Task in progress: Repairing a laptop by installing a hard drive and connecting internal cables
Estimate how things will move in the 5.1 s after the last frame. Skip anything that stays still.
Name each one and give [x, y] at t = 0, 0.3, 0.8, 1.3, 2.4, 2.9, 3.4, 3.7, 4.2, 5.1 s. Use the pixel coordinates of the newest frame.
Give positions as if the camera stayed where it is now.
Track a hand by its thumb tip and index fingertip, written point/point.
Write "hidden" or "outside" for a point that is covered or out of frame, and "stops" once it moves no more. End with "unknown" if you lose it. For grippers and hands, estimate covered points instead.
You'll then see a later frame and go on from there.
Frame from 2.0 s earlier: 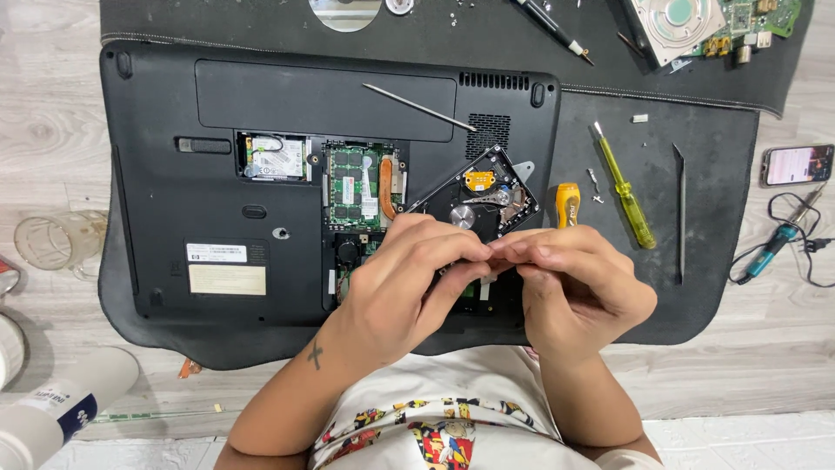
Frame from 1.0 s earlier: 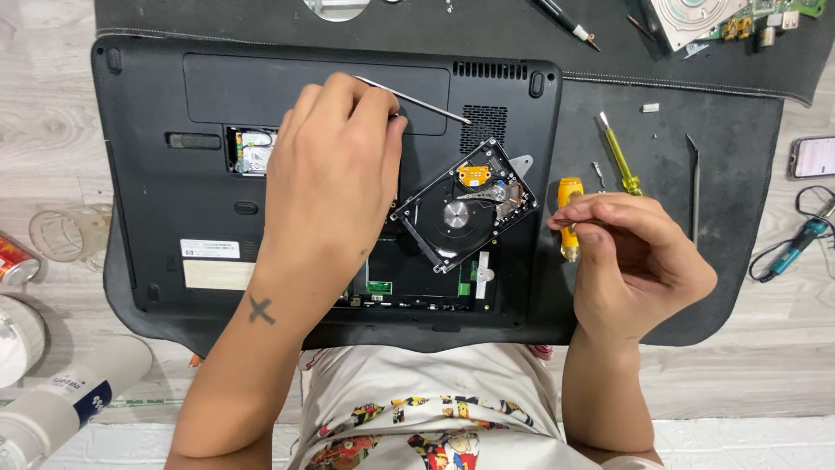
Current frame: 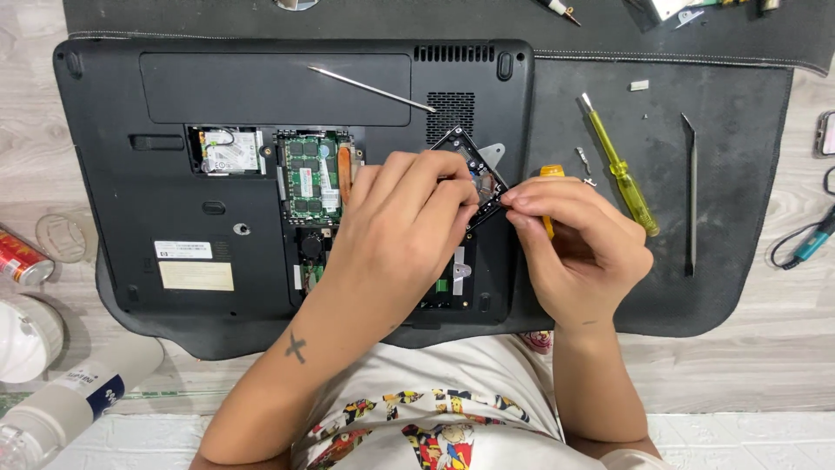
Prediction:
open hard disk drive: [457, 183] [457, 183] [449, 186] [447, 186] [443, 189] [446, 188] [446, 177] [437, 187] stops
tiny thin metal drive part: [502, 201] [488, 202] [478, 203] [474, 202] [474, 204] [475, 203] [481, 204] [478, 207] [506, 206] hidden
left hand: [469, 208]/[471, 197] [469, 209]/[471, 196] [462, 201]/[464, 195] [458, 205]/[462, 196] [453, 214]/[465, 204] [466, 212]/[465, 201] [469, 213]/[466, 198] [439, 220]/[440, 218] [438, 220]/[445, 213] [421, 255]/[416, 239]
right hand: [509, 214]/[519, 208] [496, 215]/[503, 206] [486, 216]/[492, 208] [488, 214]/[487, 208] [488, 216]/[485, 209] [487, 215]/[486, 209] [493, 220]/[493, 210] [494, 221]/[495, 213] [518, 211]/[528, 210] [550, 268]/[535, 262]

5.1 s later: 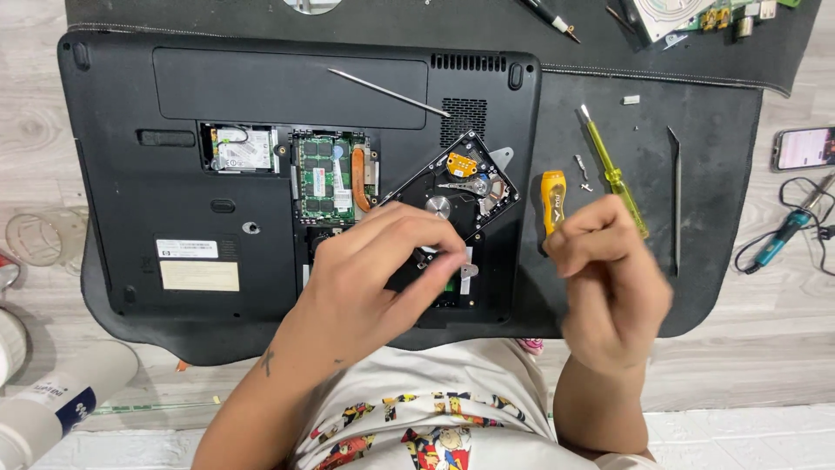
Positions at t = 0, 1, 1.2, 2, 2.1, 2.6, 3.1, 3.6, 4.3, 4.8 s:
open hard disk drive: [450, 197] [450, 197] [450, 197] [455, 198] [455, 198] [456, 196] [466, 223] [468, 270] [470, 211] [504, 229]
tiny thin metal drive part: hidden [486, 298] [510, 297] [542, 275] [541, 272] [540, 265] [534, 266] [543, 323] [502, 359] [512, 307]
left hand: [454, 264]/[453, 248] [477, 310]/[462, 276] [495, 284]/[475, 262] [478, 243]/[482, 217] [479, 242]/[482, 216] [479, 243]/[472, 197] [470, 270]/[451, 194] [462, 333]/[423, 233] [406, 239]/[445, 175] [466, 303]/[471, 207]
right hand: [568, 277]/[558, 271] [490, 311]/[495, 300] [510, 305]/[518, 292] [545, 281]/[556, 270] [543, 280]/[553, 269] [543, 274]/[554, 262] [536, 277]/[549, 265] [553, 338]/[559, 322] [513, 364]/[520, 354] [521, 325]/[535, 313]

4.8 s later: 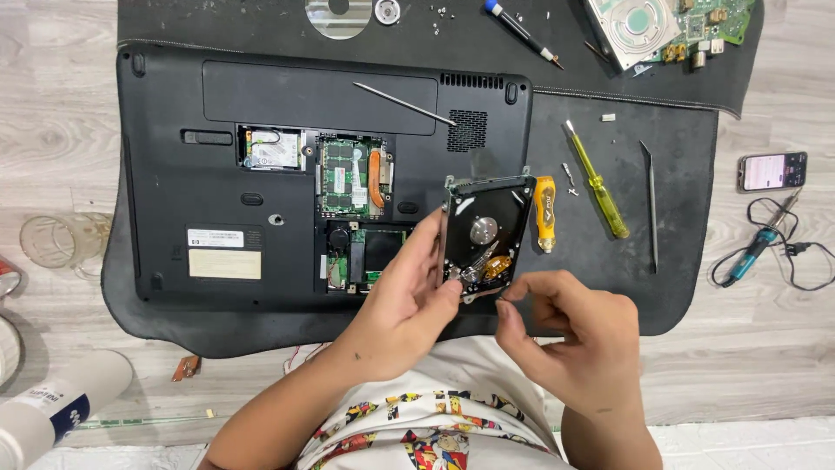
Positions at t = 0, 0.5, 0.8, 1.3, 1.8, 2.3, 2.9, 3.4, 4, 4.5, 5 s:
open hard disk drive: [485, 238] [501, 247] [511, 248] [524, 252] [524, 248] [510, 258] [522, 258] [518, 264] [510, 282] [509, 282] [513, 270]
tiny thin metal drive part: [494, 298] [478, 292] hidden hidden hidden hidden hidden hidden hidden hidden hidden
left hand: [454, 295]/[456, 211] [469, 311]/[482, 227] [476, 313]/[503, 230] [477, 321]/[510, 242] [478, 320]/[505, 238] [477, 326]/[492, 241] [478, 321]/[504, 248] [470, 321]/[505, 241] [471, 324]/[500, 251] [472, 329]/[494, 249] [477, 328]/[491, 252]
right hand: [503, 314]/[515, 300] [492, 307]/[498, 288] [495, 315]/[501, 298] [502, 317]/[511, 313] [502, 313]/[507, 305] [507, 315]/[509, 303] [499, 318]/[505, 305] [506, 308]/[507, 301] [613, 374]/[612, 347] [551, 377]/[577, 378] [519, 364]/[559, 372]

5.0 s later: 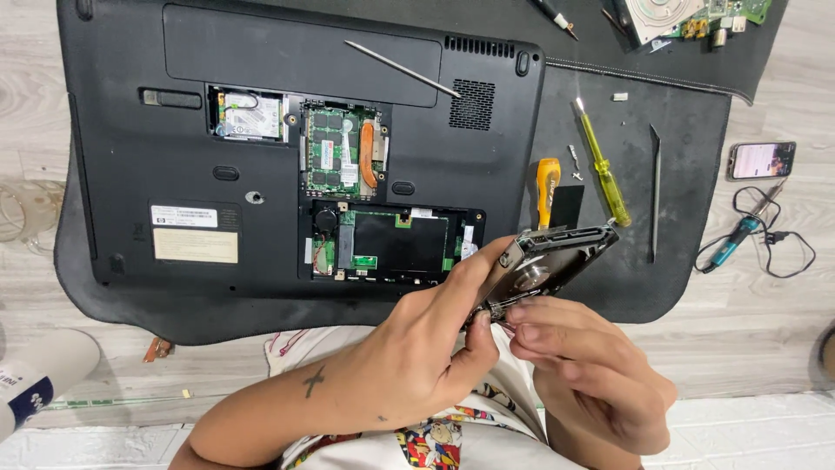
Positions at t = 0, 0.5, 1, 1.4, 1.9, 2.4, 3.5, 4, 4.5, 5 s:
open hard disk drive: [540, 269] [544, 268] [542, 262] [538, 265] [536, 255] [520, 229] [504, 202] [504, 202] [497, 200] [497, 201]
left hand: [487, 327]/[509, 244] [486, 325]/[510, 246] [489, 326]/[513, 240] [495, 330]/[507, 235] [491, 326]/[499, 220] [483, 297]/[488, 192] [482, 259]/[480, 166] [482, 272]/[481, 165] stops
right hand: [525, 361]/[572, 374] [518, 365]/[560, 371] [514, 342]/[531, 340] [510, 341]/[540, 333] [529, 307]/[530, 315] [504, 272]/[526, 279] [506, 240]/[503, 235] [499, 242]/[498, 240] [489, 242]/[496, 241] [491, 242]/[489, 237]

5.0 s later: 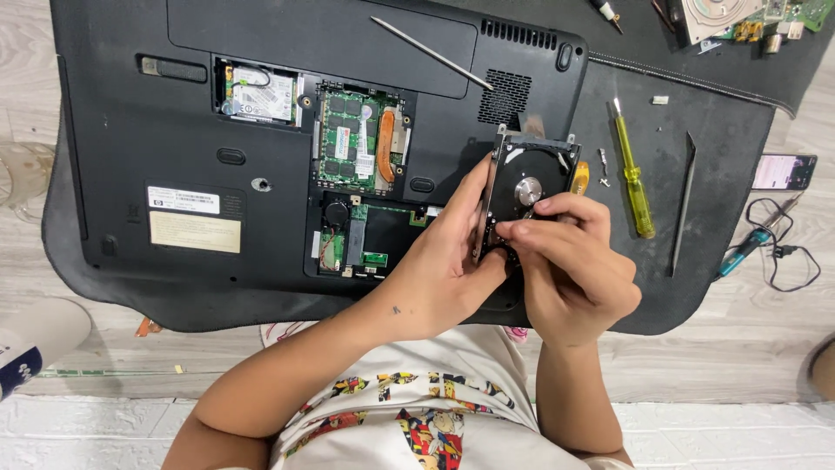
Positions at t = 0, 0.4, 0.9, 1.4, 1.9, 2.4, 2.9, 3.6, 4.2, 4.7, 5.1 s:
open hard disk drive: [527, 197] [524, 197] [528, 197] [532, 200] [537, 200] [542, 187] [551, 192] [565, 189] [584, 264] [599, 270] [598, 270]
left hand: [499, 268]/[510, 158] [499, 267]/[507, 153] [500, 267]/[510, 154] [496, 266]/[511, 156] [500, 241]/[504, 155] [496, 262]/[510, 128] [533, 260]/[541, 111] [517, 238]/[546, 134] [544, 243]/[583, 176] [526, 301]/[578, 208] [522, 297]/[577, 212]
right hand: [514, 240]/[514, 236] [504, 234]/[515, 233] [512, 237]/[525, 233] [581, 248]/[600, 255] [623, 255]/[636, 259] [607, 271]/[612, 260] [528, 253]/[580, 216] [573, 238]/[573, 226] [609, 271]/[606, 233] [631, 281]/[628, 256] [629, 285]/[628, 260]

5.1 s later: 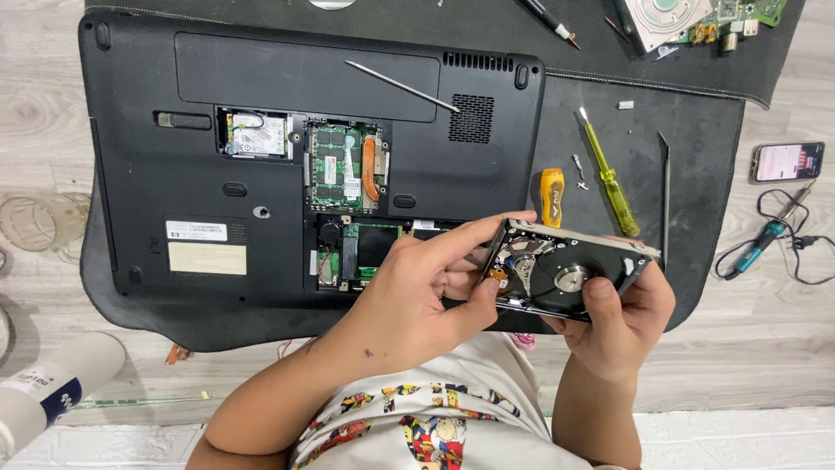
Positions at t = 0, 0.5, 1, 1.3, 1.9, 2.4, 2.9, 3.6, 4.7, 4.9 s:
open hard disk drive: [562, 272] [563, 273] [556, 268] [552, 267] [552, 262] [491, 221] [513, 190] [525, 188] [495, 183] [495, 183]
left hand: [486, 298]/[526, 219] [486, 295]/[518, 227] [484, 297]/[523, 209] [479, 291]/[513, 220] [478, 285]/[518, 202] [442, 214]/[470, 159] [498, 181]/[512, 133] [514, 181]/[520, 122] [546, 88]/[562, 50] [528, 102]/[545, 70]
right hand: [601, 284]/[600, 262] [601, 286]/[601, 256] [594, 279]/[591, 254] [590, 279]/[586, 254] [589, 275]/[587, 252] [622, 260]/[634, 204] [652, 241]/[640, 220] [639, 146]/[657, 129] [545, 128]/[545, 109] [534, 136]/[526, 122]

